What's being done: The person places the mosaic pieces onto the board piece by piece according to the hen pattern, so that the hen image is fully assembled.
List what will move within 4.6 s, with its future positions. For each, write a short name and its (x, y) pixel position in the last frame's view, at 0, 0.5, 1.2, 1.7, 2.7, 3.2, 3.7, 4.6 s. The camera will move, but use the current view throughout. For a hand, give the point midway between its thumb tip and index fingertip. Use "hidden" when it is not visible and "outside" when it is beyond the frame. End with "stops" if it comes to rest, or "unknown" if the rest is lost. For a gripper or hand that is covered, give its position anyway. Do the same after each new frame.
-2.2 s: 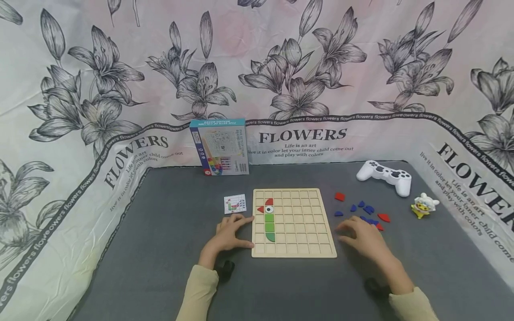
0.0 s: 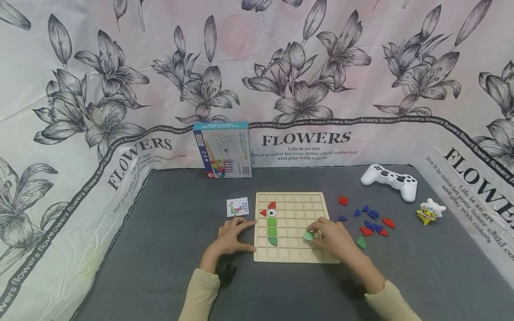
green square mosaic piece: (308, 236) (289, 240) (283, 241) stops
green quarter-circle mosaic piece: (361, 242) (361, 242) (361, 242) (361, 242) (361, 242) (359, 245) (331, 240) (295, 241)
right hand: (312, 237) (292, 240) (286, 242) (304, 241) (358, 244) (359, 244) (332, 239) (298, 240)

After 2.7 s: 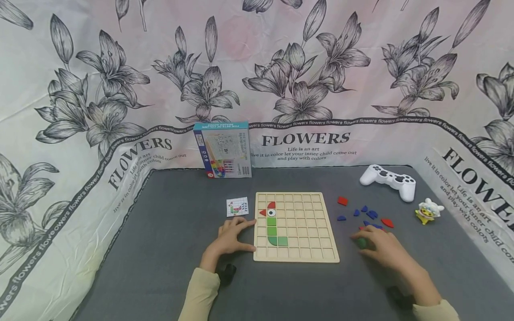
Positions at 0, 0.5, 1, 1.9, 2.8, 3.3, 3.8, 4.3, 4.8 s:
green quarter-circle mosaic piece: (361, 243) (358, 245) (330, 240) (295, 241) stops
right hand: (357, 243) (358, 244) (331, 238) (298, 240) (295, 238) (296, 237) (298, 236) (328, 232) (353, 232)

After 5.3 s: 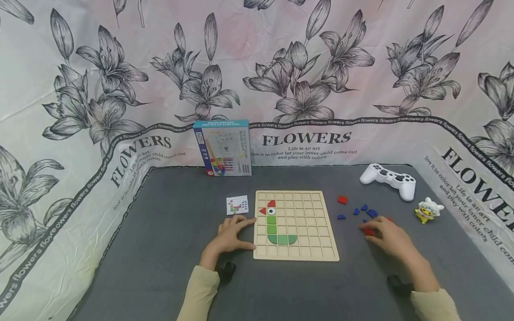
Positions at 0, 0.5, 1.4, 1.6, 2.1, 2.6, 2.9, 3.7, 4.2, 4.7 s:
red quarter-circle mosaic piece: (368, 231) (366, 235) (331, 227) (322, 227) (298, 227) (286, 226) (284, 224) (282, 228) stops
right hand: (364, 233) (367, 236) (335, 228) (325, 227) (301, 228) (290, 225) (288, 224) (287, 228) (292, 227) (320, 216)

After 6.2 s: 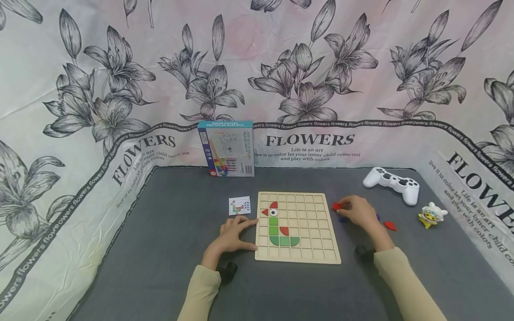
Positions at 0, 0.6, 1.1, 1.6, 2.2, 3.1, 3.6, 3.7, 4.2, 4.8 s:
red square mosaic piece: (337, 207) (311, 219) (297, 229) (295, 232) stops
red quarter-circle mosaic piece: (390, 226) (390, 226) (390, 226) (390, 226) (390, 226) (390, 226) (390, 226) (390, 225) (389, 224) (356, 221)
right hand: (341, 207) (315, 219) (302, 229) (299, 230) (301, 229) (357, 227) (386, 222) (388, 224) (392, 225) (358, 221)

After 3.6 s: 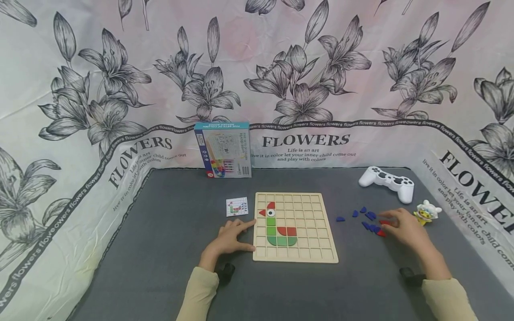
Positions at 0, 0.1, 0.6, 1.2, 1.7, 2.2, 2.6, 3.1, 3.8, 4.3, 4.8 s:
red quarter-circle mosaic piece: (385, 224) (385, 223) (385, 222) (352, 220) (325, 225) (309, 231) (303, 233) stops
right hand: (382, 221) (384, 222) (388, 223) (354, 220) (329, 224) (311, 230) (305, 230) (303, 229) (321, 228) (352, 228) (378, 229)

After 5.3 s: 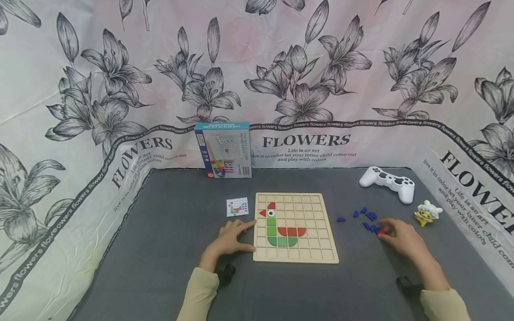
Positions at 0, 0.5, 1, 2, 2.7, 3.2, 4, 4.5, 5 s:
red triangle mosaic piece: (381, 233) (383, 233) (374, 231) (319, 235) (289, 249) (282, 254) stops
right hand: (381, 230) (385, 233) (375, 230) (320, 235) (291, 247) (284, 253) (295, 246) (323, 229) (345, 224)

